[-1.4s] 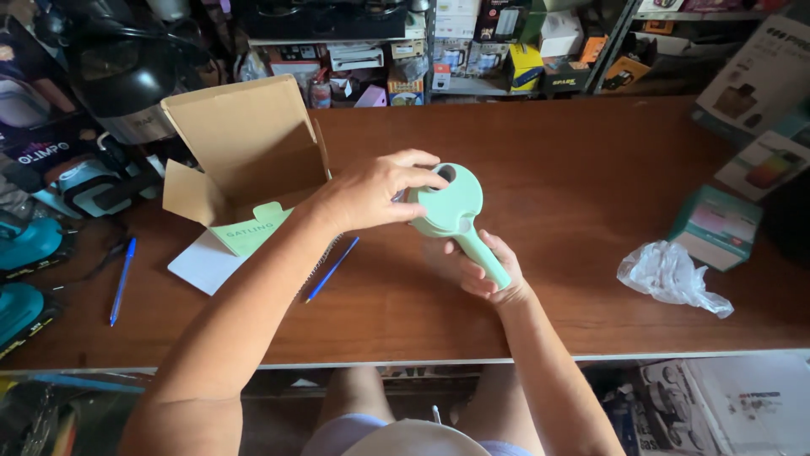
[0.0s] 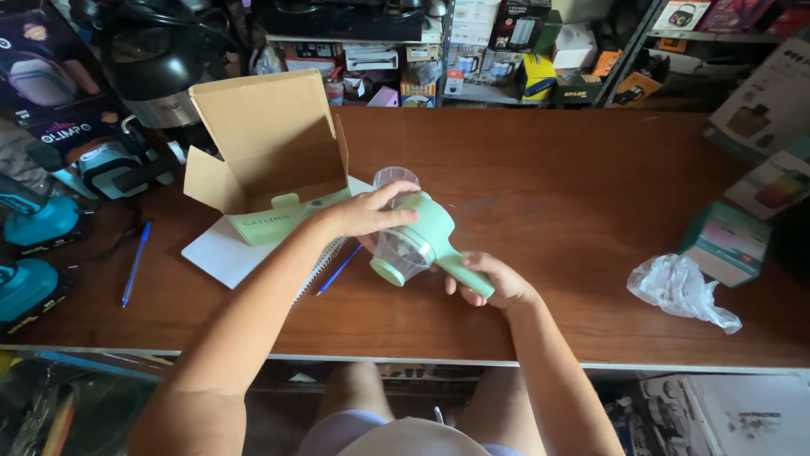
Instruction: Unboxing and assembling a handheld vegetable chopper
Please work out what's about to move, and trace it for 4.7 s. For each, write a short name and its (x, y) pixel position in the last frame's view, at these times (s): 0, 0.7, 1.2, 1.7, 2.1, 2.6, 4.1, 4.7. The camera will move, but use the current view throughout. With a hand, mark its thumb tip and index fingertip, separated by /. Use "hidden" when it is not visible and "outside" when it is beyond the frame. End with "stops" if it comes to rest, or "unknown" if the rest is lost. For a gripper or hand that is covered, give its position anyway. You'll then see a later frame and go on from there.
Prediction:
clear plastic bowl: (395, 181) (395, 181) (395, 181) (395, 181) (395, 181) (395, 181) (392, 164) (379, 191)
small white plastic spindle: hidden (442, 210) (442, 210) (442, 210) (442, 210) (442, 210) (442, 210) (402, 211)
left hand: (421, 217)/(413, 190) (409, 269)/(377, 208) (404, 253)/(376, 192) (398, 246)/(385, 188) (403, 235)/(394, 178) (407, 267)/(382, 185) (402, 183)/(383, 158) (335, 192)/(379, 185)
right hand: (460, 259)/(443, 270) (477, 237)/(468, 222) (489, 228)/(473, 215) (502, 226)/(479, 213) (501, 228)/(480, 212) (500, 231)/(478, 215) (463, 199)/(469, 198) (408, 190)/(411, 181)

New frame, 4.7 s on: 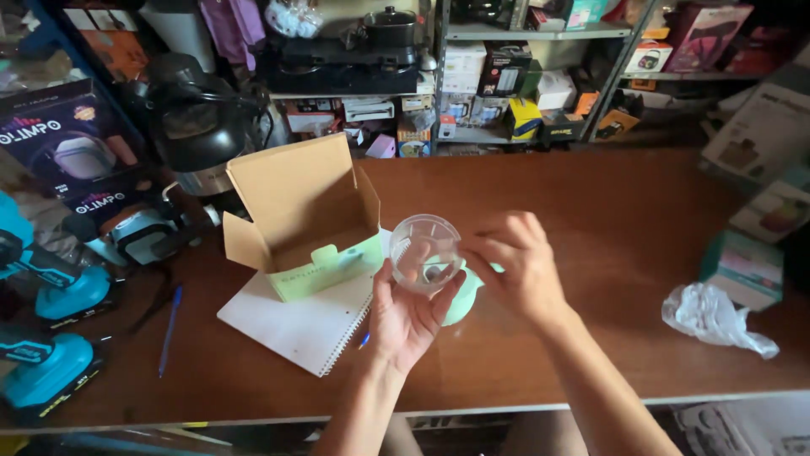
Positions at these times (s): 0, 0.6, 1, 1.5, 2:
clear plastic bowl: (425, 252) (389, 260) (367, 276) (364, 287) (374, 286)
small white plastic spindle: (434, 264) (392, 271) (372, 287) (367, 296) (375, 295)
left hand: (384, 256)/(421, 244) (350, 266)/(383, 254) (331, 286)/(364, 271) (328, 296)/(363, 281) (336, 293)/(373, 283)
right hand: (461, 252)/(465, 244) (430, 313)/(443, 245) (453, 300)/(460, 253) (426, 318)/(421, 277) (422, 325)/(449, 264)

